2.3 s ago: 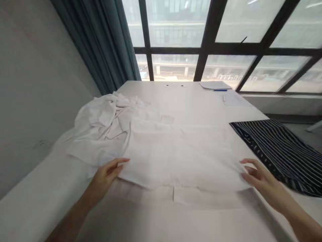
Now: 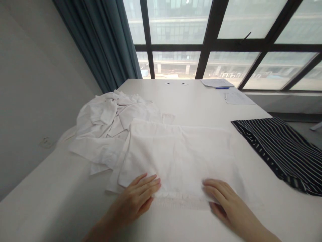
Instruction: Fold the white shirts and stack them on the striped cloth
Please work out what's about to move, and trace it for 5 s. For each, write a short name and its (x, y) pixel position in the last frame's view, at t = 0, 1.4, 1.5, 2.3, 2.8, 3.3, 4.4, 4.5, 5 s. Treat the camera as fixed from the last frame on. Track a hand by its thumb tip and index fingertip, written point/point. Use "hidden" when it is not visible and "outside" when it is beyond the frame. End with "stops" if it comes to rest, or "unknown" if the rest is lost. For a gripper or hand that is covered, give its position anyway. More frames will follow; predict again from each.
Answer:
left hand: (150, 194)/(162, 187) (152, 190)/(162, 183) (153, 191)/(163, 185) (153, 194)/(165, 192) (155, 194)/(164, 193) (123, 168)/(123, 163) (129, 167)/(127, 157) (130, 165)/(128, 155) (133, 156)/(134, 147)
right hand: (212, 199)/(203, 192) (223, 190)/(211, 183) (221, 191)/(209, 181) (223, 194)/(210, 195) (219, 195)/(211, 197) (248, 175)/(247, 169) (238, 166)/(235, 159) (237, 165)/(234, 157) (233, 156)/(233, 148)

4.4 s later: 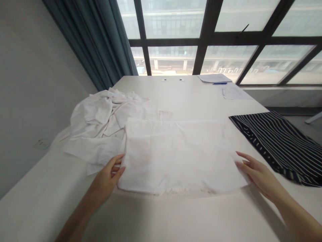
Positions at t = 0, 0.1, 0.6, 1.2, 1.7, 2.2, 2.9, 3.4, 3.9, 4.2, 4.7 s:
left hand: (127, 165)/(124, 156) (128, 164)/(126, 154) (130, 154)/(132, 145) (148, 145)/(149, 135) (137, 126)/(137, 119) (135, 117)/(134, 119) (142, 114)/(144, 113) (174, 135)/(176, 127) (154, 129)/(154, 121) (147, 125)/(150, 120) (172, 143)/(174, 132)
right hand: (235, 161)/(233, 154) (235, 160)/(232, 153) (231, 151)/(231, 143) (211, 150)/(208, 140) (224, 129)/(225, 123) (221, 119)/(221, 116) (215, 117)/(212, 114) (185, 133)/(181, 127) (202, 130)/(202, 123) (206, 129)/(204, 123) (195, 134)/(190, 128)

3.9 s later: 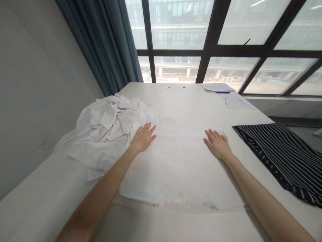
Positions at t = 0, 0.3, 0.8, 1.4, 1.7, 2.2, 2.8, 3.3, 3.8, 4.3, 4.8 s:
left hand: (156, 136)/(156, 127) (149, 131)/(152, 126) (174, 150)/(176, 140) (153, 137)/(152, 127) (150, 133)/(150, 126) (135, 128)/(133, 122) (133, 125)/(133, 127) (130, 126)/(131, 124) (171, 152)/(175, 146) (173, 201)/(180, 178) (167, 204)/(178, 185)
right hand: (205, 139)/(204, 131) (209, 137)/(206, 132) (197, 142)/(193, 136) (208, 140)/(209, 132) (218, 138)/(219, 132) (224, 137)/(226, 127) (226, 135)/(227, 129) (227, 135)/(228, 129) (219, 137)/(215, 133) (196, 189)/(187, 173) (209, 208)/(195, 192)

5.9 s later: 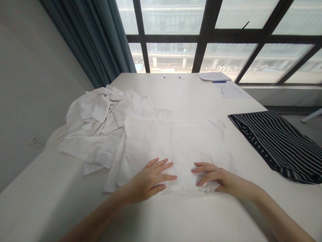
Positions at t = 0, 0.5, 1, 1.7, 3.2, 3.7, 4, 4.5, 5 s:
left hand: (164, 186)/(176, 179) (162, 190)/(178, 186) (160, 184)/(177, 186) (165, 193)/(171, 165) (170, 147)/(172, 136) (168, 144)/(169, 132) (168, 144)/(168, 132) (168, 145)/(168, 132) (162, 140)/(161, 128)
right hand: (212, 195)/(199, 188) (212, 198)/(202, 194) (208, 190)/(203, 188) (198, 200)/(186, 167) (180, 168)/(172, 163) (176, 155)/(170, 144) (174, 147)/(169, 136) (172, 139)/(169, 129) (197, 128)/(198, 120)

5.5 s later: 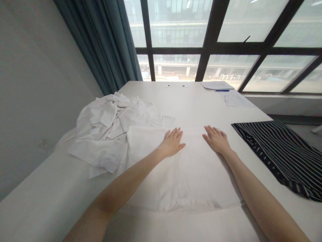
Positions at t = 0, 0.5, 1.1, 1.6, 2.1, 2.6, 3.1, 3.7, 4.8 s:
left hand: (184, 143)/(182, 132) (172, 141)/(170, 130) (149, 134)/(149, 125) (135, 128)/(133, 128) (131, 125)/(133, 124) (134, 127)/(136, 123) (130, 127)/(133, 127) (132, 128)/(131, 127) (133, 127)/(130, 129)
right hand: (204, 135)/(205, 127) (204, 134)/(205, 127) (214, 132)/(218, 126) (219, 131)/(223, 122) (219, 128)/(219, 126) (218, 131)/(217, 124) (220, 131)/(216, 127) stops

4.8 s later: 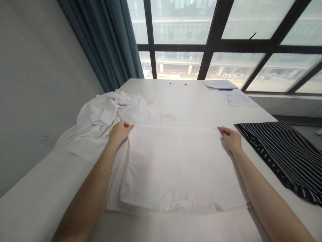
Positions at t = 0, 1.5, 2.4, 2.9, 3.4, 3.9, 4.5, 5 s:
partly folded white shirt: (181, 167) (181, 166) (180, 166) (181, 166) (182, 167) (183, 168) (183, 167) (193, 165)
left hand: (133, 126)/(130, 128) (133, 127)/(129, 128) (163, 140)/(164, 131) (162, 141)/(164, 131) (150, 140)/(150, 130) (145, 138)/(144, 128) (142, 137)/(143, 128) (137, 134)/(137, 126)
right hand: (222, 132)/(218, 128) (223, 131)/(219, 128) (220, 132)/(217, 126) (203, 137)/(202, 129) (217, 139)/(218, 130) (222, 138)/(223, 131) (226, 142)/(231, 145) (237, 139)/(243, 145)

